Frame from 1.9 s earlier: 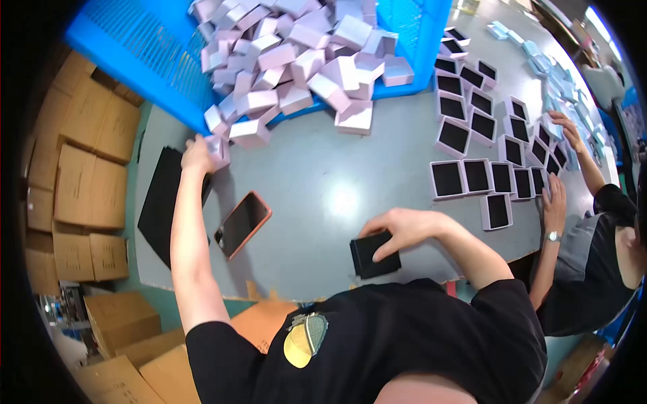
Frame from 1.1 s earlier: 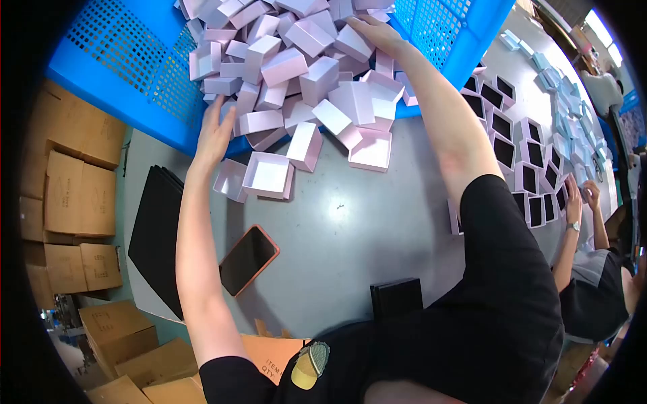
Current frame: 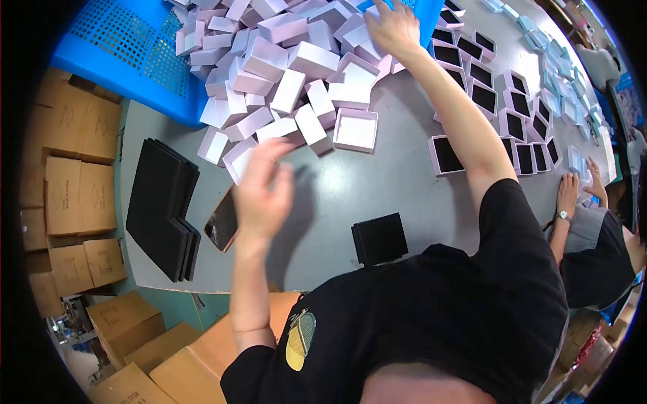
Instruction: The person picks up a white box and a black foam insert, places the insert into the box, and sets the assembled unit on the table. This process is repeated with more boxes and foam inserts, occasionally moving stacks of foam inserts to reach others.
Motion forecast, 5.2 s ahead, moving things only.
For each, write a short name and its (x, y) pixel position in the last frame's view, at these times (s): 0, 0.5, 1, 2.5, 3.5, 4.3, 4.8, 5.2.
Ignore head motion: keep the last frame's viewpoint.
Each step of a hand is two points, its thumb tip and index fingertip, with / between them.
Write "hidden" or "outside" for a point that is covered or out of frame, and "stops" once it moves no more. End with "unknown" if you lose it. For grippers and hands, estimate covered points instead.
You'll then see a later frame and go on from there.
white box: (356, 130) (351, 168) (366, 180) (406, 176) (406, 176) hidden hidden hidden
white box: hidden (251, 165) (251, 165) (361, 191) (405, 107) stops
white box: hidden hidden hidden (256, 167) (291, 220) (378, 178) (420, 182) (420, 182)
white box: hidden hidden hidden (283, 152) (283, 152) (283, 152) (302, 190) (334, 208)
black foam insert: (379, 238) (379, 238) (383, 247) hidden (404, 142) hidden hidden hidden
black foam insert: hidden hidden hidden (359, 170) (405, 107) stops
black foam insert: hidden hidden hidden hidden (369, 209) (378, 178) (420, 182) (420, 182)
black foam insert: hidden hidden hidden hidden hidden (374, 241) (364, 237) (336, 202)
left hand: (289, 171)/(286, 145) (349, 193)/(341, 190) (364, 208)/(345, 161) (367, 212)/(333, 149) (292, 244)/(269, 185) (317, 181)/(313, 154) (294, 210)/(287, 207) (340, 226)/(302, 174)
right hand: (365, 15)/(373, 0) (402, 207)/(392, 179) (391, 238)/(385, 225) (369, 158)/(369, 151) (383, 198)/(384, 187) (382, 167)/(380, 155) (370, 223)/(369, 214) (337, 191)/(338, 185)

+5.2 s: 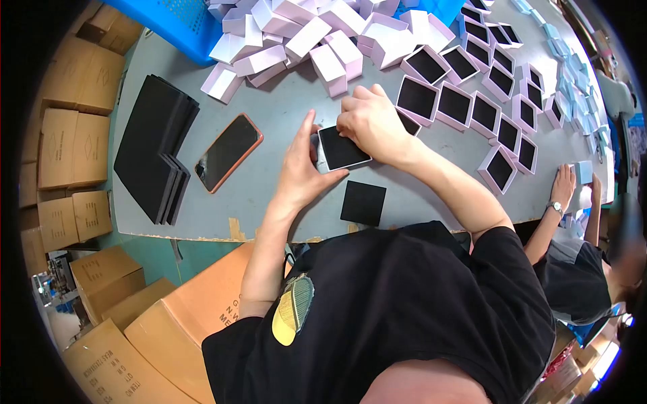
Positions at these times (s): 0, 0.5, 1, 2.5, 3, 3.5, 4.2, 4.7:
white box: (342, 147) (473, 105) stops
white box: (221, 83) (218, 80) (314, 170) (502, 146) stops
black foam insert: (343, 146) (473, 105) stops
black foam insert: (363, 203) (362, 202) (321, 147) (503, 145) stops
stack of black foam inserts: hidden hidden hidden (169, 201) (166, 198) (158, 199) (322, 179) (436, 174)
stack of black foam inserts: hidden hidden hidden hidden hidden (157, 227) (273, 199) (337, 186)
left hand: (343, 173)/(311, 110) (267, 67)/(240, 61) (307, 188)/(280, 131) (151, 156)/(137, 144) (124, 158)/(119, 152) (151, 225)/(152, 218) (267, 199)/(270, 162) (338, 188)/(341, 152)
right hand: (345, 134)/(347, 129) (373, 195)/(378, 185) (336, 130)/(336, 121) (158, 196)/(174, 171) (165, 198)/(178, 173) (158, 221)/(168, 189) (318, 170)/(321, 152) (445, 161)/(428, 132)

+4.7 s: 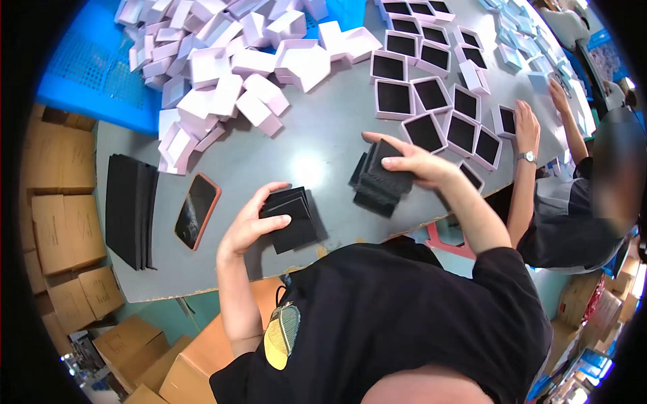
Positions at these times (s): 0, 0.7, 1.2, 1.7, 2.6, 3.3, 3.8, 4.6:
white box: (360, 43) (360, 43) (359, 42) (281, 110) (344, 120) (365, 119) stops
white box: hidden hidden hidden (285, 75) (285, 75) (301, 90) (315, 122) (351, 103)
white box: hidden hidden hidden (237, 79) (237, 79) (237, 79) (237, 79) (248, 89)
stack of black foam inserts: (384, 177) (399, 167) (390, 175) (363, 184) (333, 172) stops
stack of black foam inserts: (289, 218) (302, 218) (307, 218) stops
black foam insert: hidden hidden hidden hidden (345, 120) (365, 119) stops
black foam insert: hidden hidden hidden hidden hidden (353, 190) (316, 117) (351, 102)
left hand: (288, 221)/(286, 186) (297, 222)/(287, 187) (347, 52)/(355, 48) (268, 130)/(264, 130) (343, 146)/(321, 86) (301, 106)/(298, 61) (315, 146)/(292, 101) (261, 118)/(249, 75)
right hand: (382, 164)/(365, 138) (393, 179)/(376, 147) (375, 195)/(371, 160) (358, 201)/(354, 165) (342, 103)/(341, 97) (355, 184)/(353, 170) (318, 101)/(318, 96) (347, 174)/(343, 163)

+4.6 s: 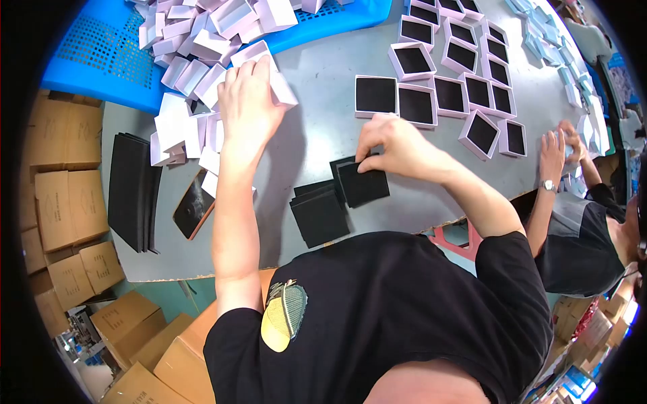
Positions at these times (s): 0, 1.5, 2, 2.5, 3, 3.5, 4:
white box: (265, 73) (353, 49) stops
white box: hidden (349, 118) (371, 91) (386, 96) stops
white box: hidden (230, 133) (230, 133) (308, 114) (322, 108) (324, 108) (344, 97)
black foam insert: (363, 181) (354, 48) stops
black foam insert: hidden (356, 87) (372, 88) (380, 84) stops
black foam insert: hidden (356, 168) (356, 168) (362, 175) (368, 91) (323, 101) (344, 93)
left hand: (277, 103)/(266, 57) (348, 140)/(333, 74) (300, 122)/(285, 99) (324, 153)/(318, 129) (314, 148)/(333, 123) (315, 147)/(331, 122) (289, 145)/(298, 127)
right hand: (365, 170)/(362, 158) (378, 78)/(377, 70) (380, 69)/(380, 64) (371, 165)/(373, 153) (386, 83)/(385, 69) (325, 92)/(326, 84) (352, 81)/(349, 73)

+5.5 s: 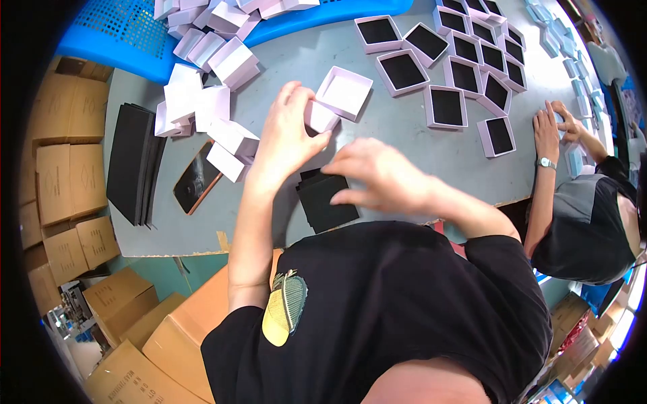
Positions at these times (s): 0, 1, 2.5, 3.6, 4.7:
white box: (319, 117) (363, 123) (422, 107) hidden hidden
white box: (234, 137) (234, 137) (235, 138) (387, 91) hidden
white box: (227, 162) (227, 162) (227, 162) (229, 164) (370, 102)
black foam insert: (327, 197) (363, 123) (422, 106) hidden hidden
black foam insert: hidden hidden (315, 190) (389, 89) hidden
black foam insert: hidden hidden hidden (283, 182) (371, 101)
left hand: (325, 131)/(311, 99) (338, 153)/(332, 85) (239, 144)/(218, 126) (251, 161)/(220, 121) (276, 119)/(286, 88)
right hand: (343, 196)/(334, 173) (368, 108)/(372, 109) (330, 173)/(326, 152) (386, 74)/(386, 68) (376, 86)/(376, 78)

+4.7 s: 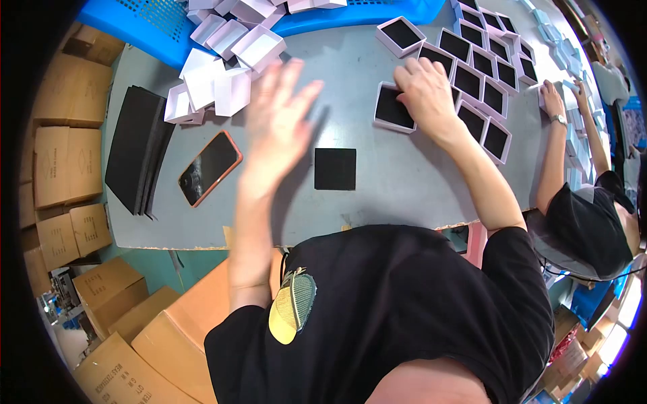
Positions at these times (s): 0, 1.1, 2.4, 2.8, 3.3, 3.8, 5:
white box: (233, 91) (348, 143) (422, 127) (428, 125) stops
black foam insert: (335, 169) (407, 119) (421, 127) (428, 124) stops
stack of black foam sheets: (137, 148) (137, 148) (137, 148) (139, 140) (146, 158) (145, 164) (152, 162)
left hand: (302, 115)/(318, 83) (344, 164)/(353, 92) (248, 142)/(234, 120) (118, 128)/(107, 129) (138, 145)/(128, 135) (139, 145)/(127, 137) unknown
right hand: (400, 92)/(402, 84) (421, 110)/(421, 101) (416, 108)/(420, 106) (177, 174)/(166, 166) (173, 111)/(186, 112) (142, 143)/(160, 142) (141, 122)/(155, 121)

